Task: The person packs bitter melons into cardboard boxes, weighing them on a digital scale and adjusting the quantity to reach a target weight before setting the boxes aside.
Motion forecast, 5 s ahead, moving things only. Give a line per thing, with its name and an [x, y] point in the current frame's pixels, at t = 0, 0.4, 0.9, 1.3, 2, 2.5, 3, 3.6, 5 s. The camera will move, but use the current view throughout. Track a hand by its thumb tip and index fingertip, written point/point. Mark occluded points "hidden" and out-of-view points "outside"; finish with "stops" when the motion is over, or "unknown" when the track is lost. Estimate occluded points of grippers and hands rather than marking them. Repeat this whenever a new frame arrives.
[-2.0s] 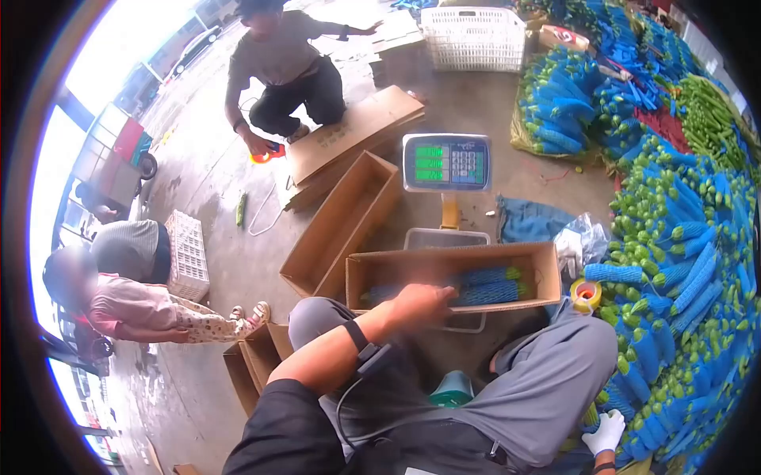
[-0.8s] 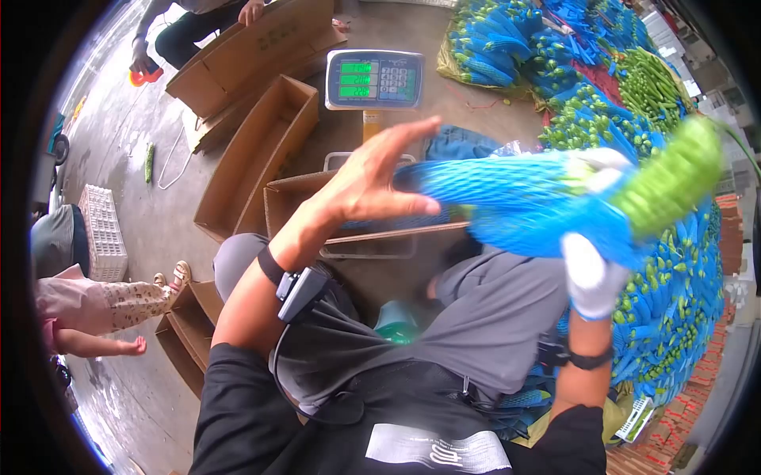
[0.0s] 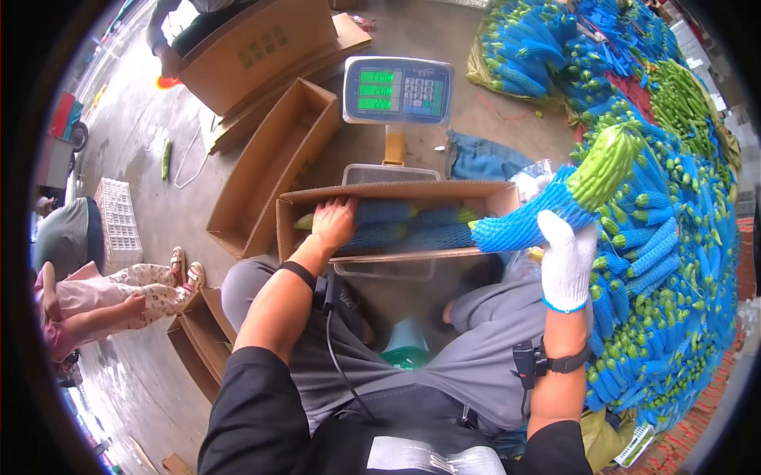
curved long-stemmed bitter melon in blue net: [559, 202] [500, 197] [427, 229] [410, 245] [410, 245] [426, 244] [426, 240] [429, 243] [359, 110]
straight bitter melon in blue net: hidden hidden hidden hidden hidden hidden [600, 369] [598, 344] [415, 249]
left hand: [355, 225]/[353, 197] [406, 254]/[400, 226] [412, 326]/[412, 310] [407, 335]/[408, 322] [420, 313]/[422, 301] [401, 256]/[405, 233] [412, 238]/[410, 220] [410, 264]/[388, 228] [342, 170]/[342, 165]
right hand: [542, 212]/[557, 175] [480, 235]/[496, 197] [425, 248]/[423, 219] [412, 253]/[405, 213] [418, 262]/[407, 228] [469, 223]/[475, 186] [482, 257]/[489, 238] [581, 329]/[582, 324] [390, 250]/[394, 220]

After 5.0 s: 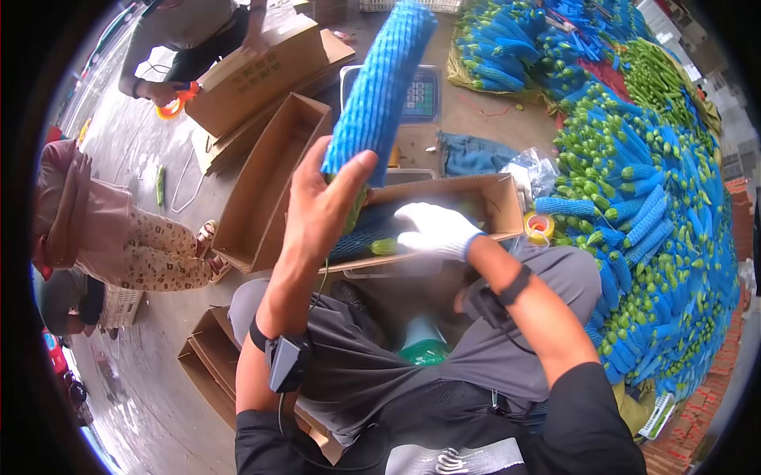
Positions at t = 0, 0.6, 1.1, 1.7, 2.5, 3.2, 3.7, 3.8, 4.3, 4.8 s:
curved long-stemmed bitter melon in blue net: [378, 101] [620, 231] [647, 293] [608, 336] [590, 331] hidden hidden hidden hidden hidden
straight bitter melon in blue net: [422, 243] [434, 233] [434, 233] [424, 233] [404, 226] [425, 218] [450, 194] [457, 175] [465, 148] [430, 127]
slim bitter melon in blue net with pale tip: hidden hidden hidden hidden hidden hidden [638, 329] [642, 313] [560, 204] [463, 214]
left hand: [370, 151]/[364, 152] [509, 288]/[512, 236] [481, 252]/[487, 219] [401, 251]/[395, 230] [385, 241]/[368, 228] [410, 232]/[392, 224] [437, 217]/[423, 206] [444, 206]/[426, 195] [463, 179]/[470, 201] [431, 164]/[438, 186]
right hand: [403, 240]/[403, 213] [623, 247]/[607, 224] [647, 298]/[637, 291] [597, 337]/[599, 340] [588, 343]/[601, 342] [596, 321]/[600, 313] [655, 341]/[662, 341] [665, 335]/[669, 333] [581, 207]/[590, 207] [466, 264]/[477, 246]

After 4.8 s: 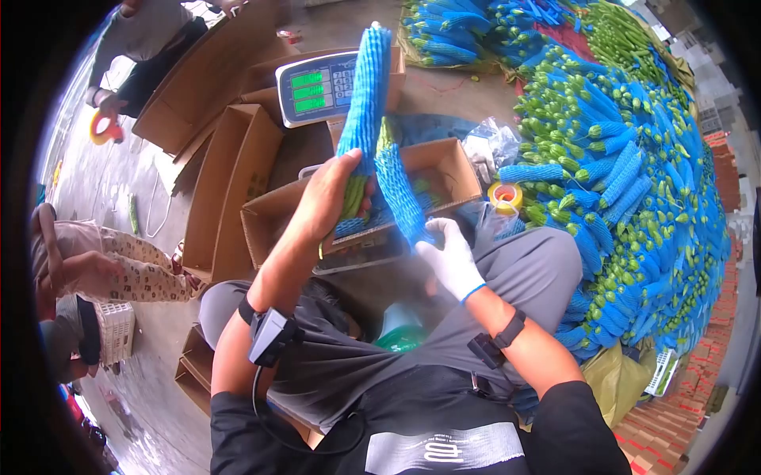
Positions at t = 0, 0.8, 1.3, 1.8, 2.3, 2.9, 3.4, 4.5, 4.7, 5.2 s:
bitter melon in blue net with pointed tip: hidden hidden hidden hidden hidden [416, 207] [324, 212] [381, 187] [475, 211] [586, 264]
straight bitter melon in blue net: [364, 113] [424, 151] [444, 185] [458, 200] [621, 279] [591, 326] hidden hidden hidden hidden
slim bitter melon in blue net with pale tip: [401, 196] [409, 214] [400, 192] [481, 172] [607, 272] hidden hidden hidden hidden hidden
bitter melon in blue net with thin stem: hidden hidden hidden hidden hidden hidden hidden [609, 262] [613, 263] [635, 299]
left hand: [355, 152]/[368, 172] [403, 197]/[401, 207] [407, 212]/[383, 204] [411, 181]/[419, 186] [592, 388]/[628, 336] [515, 332]/[532, 324] [295, 228]/[287, 221] [362, 252]/[360, 244] [474, 284]/[452, 267] [579, 330]/[564, 278]
right hand: [420, 246]/[431, 226] [433, 222]/[448, 203] [429, 218]/[434, 226] [446, 226]/[437, 208] [615, 286]/[607, 271] [584, 320]/[577, 320] [572, 316]/[557, 314] [602, 267]/[589, 254] [591, 289]/[581, 260] [621, 311]/[619, 287]

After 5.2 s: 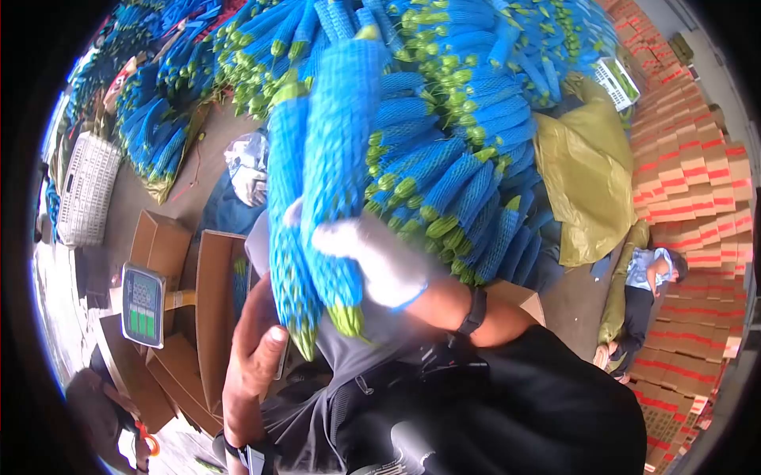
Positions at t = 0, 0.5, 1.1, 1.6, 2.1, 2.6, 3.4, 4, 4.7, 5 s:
bitter melon in blue net with pointed tip: [289, 214] [397, 123] [387, 163] stops
bitter melon in blue net with thin stem: [339, 178] [363, 197] [206, 287] [203, 315] [208, 322] [210, 322] [206, 327] [208, 326] [204, 327] [208, 332]
bitter melon in blue net with green tip: hidden hidden [474, 192] [473, 187] [451, 178] [277, 161] [217, 304] [222, 298] [204, 301] [276, 148]
left hand: [282, 334]/[273, 268] [299, 306]/[280, 255] [223, 335]/[224, 331] [220, 347]/[226, 346] [231, 340]/[229, 344] [227, 331]/[211, 342] [212, 337]/[206, 346] [209, 334]/[203, 345] [220, 338]/[217, 334] [223, 340]/[221, 336]
right hand: [320, 234]/[290, 217] [355, 174]/[346, 181] [424, 190]/[421, 175] [429, 190]/[455, 167] [446, 177]/[446, 183] [292, 167]/[289, 165] [226, 314]/[219, 275] [225, 297]/[224, 259] [190, 302]/[195, 293] [262, 148]/[265, 147]

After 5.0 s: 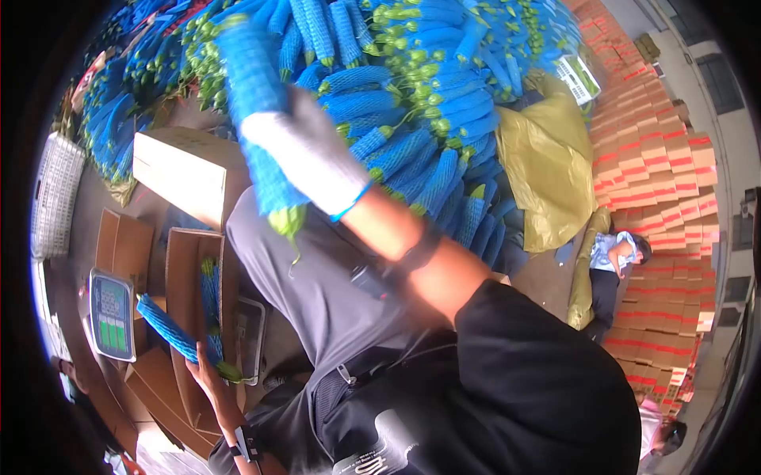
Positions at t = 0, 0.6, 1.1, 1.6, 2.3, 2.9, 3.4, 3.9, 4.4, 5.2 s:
bitter melon in blue net with pointed tip: [363, 146] [363, 146] [363, 146] [347, 158] [334, 155] stops
bitter melon in blue net with green tip: [262, 125] [463, 221] hidden hidden hidden hidden hidden hidden hidden hidden
right hand: [251, 121]/[252, 122] [440, 201]/[440, 205] [377, 178]/[379, 158] [349, 165]/[349, 154] [344, 115]/[334, 99] [378, 141]/[373, 118] [325, 132]/[330, 116] [320, 118]/[327, 106] [328, 104]/[339, 87] [361, 106]/[341, 102]

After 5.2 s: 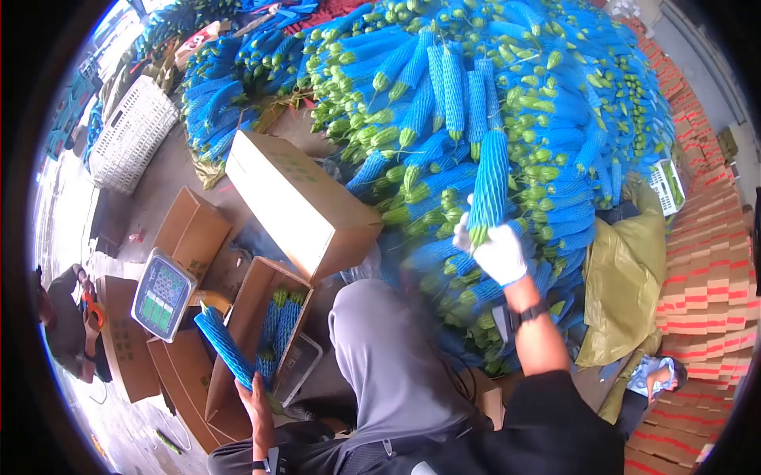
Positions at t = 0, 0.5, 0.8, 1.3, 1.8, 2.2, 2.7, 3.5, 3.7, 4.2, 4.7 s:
bitter melon in blue net with thin stem: [228, 351] [232, 347] [231, 353] [228, 352] [228, 355] [234, 350] [189, 367] [141, 406] [145, 401] [195, 361] [255, 345]
thick bitter melon in blue net: [490, 188] [258, 304] [240, 340] [244, 342] [241, 345] [248, 336] [246, 339] [239, 388] [230, 386] [279, 343] [509, 270]
left hand: [253, 374]/[247, 371] [242, 367]/[228, 367] [246, 370]/[229, 368] [245, 376]/[225, 374] [242, 374]/[222, 372] [257, 374]/[232, 369] [214, 392]/[202, 381] [165, 427]/[156, 411] [168, 425]/[160, 406] [212, 397]/[204, 375] [267, 391]/[259, 367]
right hand: [491, 219]/[470, 203] [300, 358]/[280, 329] [260, 375]/[269, 340] [275, 377]/[264, 321] [263, 368]/[259, 313] [274, 366]/[266, 318] [269, 368]/[271, 333] [245, 380]/[233, 376] [244, 376]/[231, 369] [312, 388]/[293, 356] [488, 284]/[508, 283]

